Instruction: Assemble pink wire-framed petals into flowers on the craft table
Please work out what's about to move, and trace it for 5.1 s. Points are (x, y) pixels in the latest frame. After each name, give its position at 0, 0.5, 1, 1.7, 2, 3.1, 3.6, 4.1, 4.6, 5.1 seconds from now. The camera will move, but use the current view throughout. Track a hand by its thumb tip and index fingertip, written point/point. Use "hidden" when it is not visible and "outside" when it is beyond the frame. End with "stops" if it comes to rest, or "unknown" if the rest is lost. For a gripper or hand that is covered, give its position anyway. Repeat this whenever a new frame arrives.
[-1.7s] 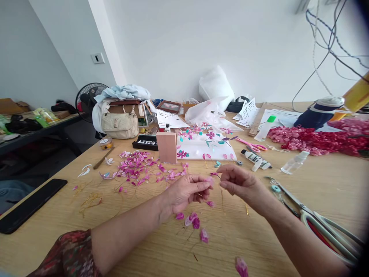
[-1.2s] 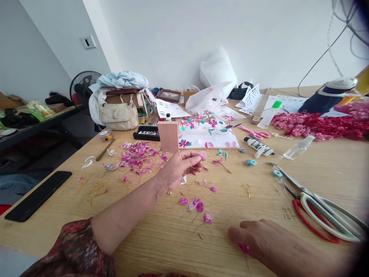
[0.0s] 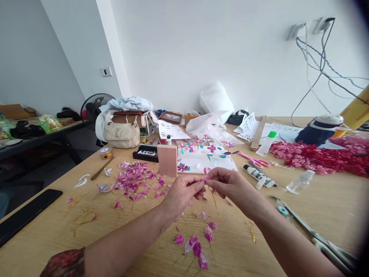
left hand: (208, 182)/(211, 184) (203, 181)/(203, 183) (204, 182)/(208, 187) (204, 183)/(208, 189) (204, 185)/(208, 187) (206, 184)/(207, 185) (204, 182)/(204, 185) (203, 179)/(204, 183) (206, 183)/(205, 186) (203, 181)/(202, 186)

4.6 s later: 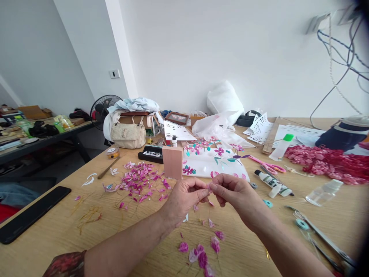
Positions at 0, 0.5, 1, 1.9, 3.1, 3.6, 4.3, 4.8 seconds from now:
left hand: (214, 190)/(212, 193) (210, 187)/(209, 193) (205, 182)/(212, 191) (210, 192)/(213, 190) (209, 187)/(208, 189) (208, 188)/(209, 189) (211, 187)/(210, 191) (206, 183)/(213, 190)

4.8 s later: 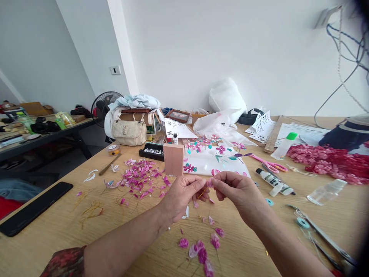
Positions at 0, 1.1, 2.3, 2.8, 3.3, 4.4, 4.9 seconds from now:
pale pink wire-stemmed petal flower: (209, 183) (212, 182) (208, 185) (212, 183) (209, 185) (229, 177) (226, 166)
slim white glue applicator: (276, 189) (276, 189) (276, 189) (276, 189) (276, 189) (278, 186) (262, 163)
left hand: (207, 181)/(214, 188) (209, 190)/(212, 187) (210, 186)/(212, 189) (210, 185)/(209, 189) (212, 185)/(212, 189) (235, 177)/(232, 180) (230, 165)/(229, 167)
right hand: (208, 180)/(216, 187) (211, 180)/(217, 187) (207, 181)/(214, 188) (213, 177)/(215, 188) (210, 182)/(217, 191) (274, 188)/(277, 190) (257, 169)/(261, 177)

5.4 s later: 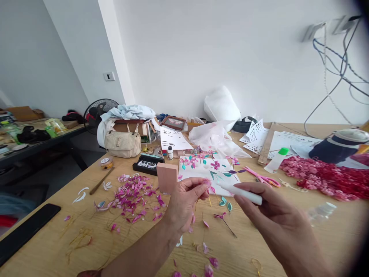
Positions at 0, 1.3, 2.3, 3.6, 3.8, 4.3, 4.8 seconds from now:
slim white glue applicator: (243, 194) (230, 202) (226, 204) stops
left hand: (211, 183)/(211, 183) (215, 187)/(215, 186) (216, 189)/(215, 188) (215, 189)/(215, 188) (215, 190)/(215, 189) (209, 184)/(210, 185) (212, 187)/(214, 187)
right hand: (236, 196)/(235, 188) (228, 205)/(224, 199) (223, 204)/(217, 197) (226, 204)/(217, 197) (224, 205)/(215, 199) (225, 205)/(219, 199) (224, 204)/(216, 199)

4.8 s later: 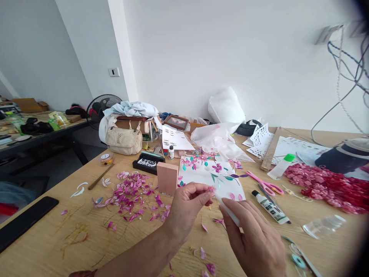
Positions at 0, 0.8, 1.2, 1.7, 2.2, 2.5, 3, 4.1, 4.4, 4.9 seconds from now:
pale pink wire-stemmed petal flower: (212, 191) (219, 197) (222, 207) (224, 209) (214, 199) (213, 196) (213, 193) stops
slim white glue applicator: (229, 212) hidden hidden hidden hidden (246, 212) (239, 211) (234, 213) (236, 210) (238, 211)
left hand: (215, 191)/(216, 191) (223, 198)/(222, 198) (228, 207)/(227, 206) (229, 213)/(228, 213) (220, 207)/(218, 207) (217, 197)/(216, 197) (216, 196)/(216, 194) stops
right hand: (227, 210)/(218, 204) (237, 196)/(229, 194) (223, 199)/(226, 209) (225, 203)/(229, 216) (230, 203)/(221, 205) (242, 214)/(239, 207) (237, 214)/(233, 209) (233, 217)/(226, 205) stops

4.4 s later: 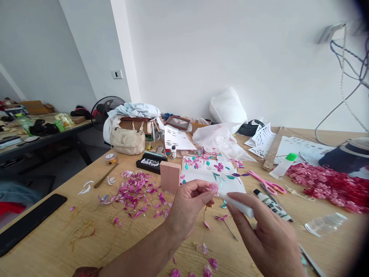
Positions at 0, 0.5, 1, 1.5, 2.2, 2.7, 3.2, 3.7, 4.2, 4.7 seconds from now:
pale pink wire-stemmed petal flower: (213, 188) (213, 189) (217, 192) (218, 193) (219, 194) (217, 194) (218, 194) (216, 192) stops
left hand: (217, 191)/(216, 189) (217, 190)/(216, 188) (223, 196)/(221, 194) (224, 200)/(223, 195) (225, 201)/(223, 195) (224, 199)/(222, 194) (224, 199)/(222, 195) (222, 197)/(220, 193) stops

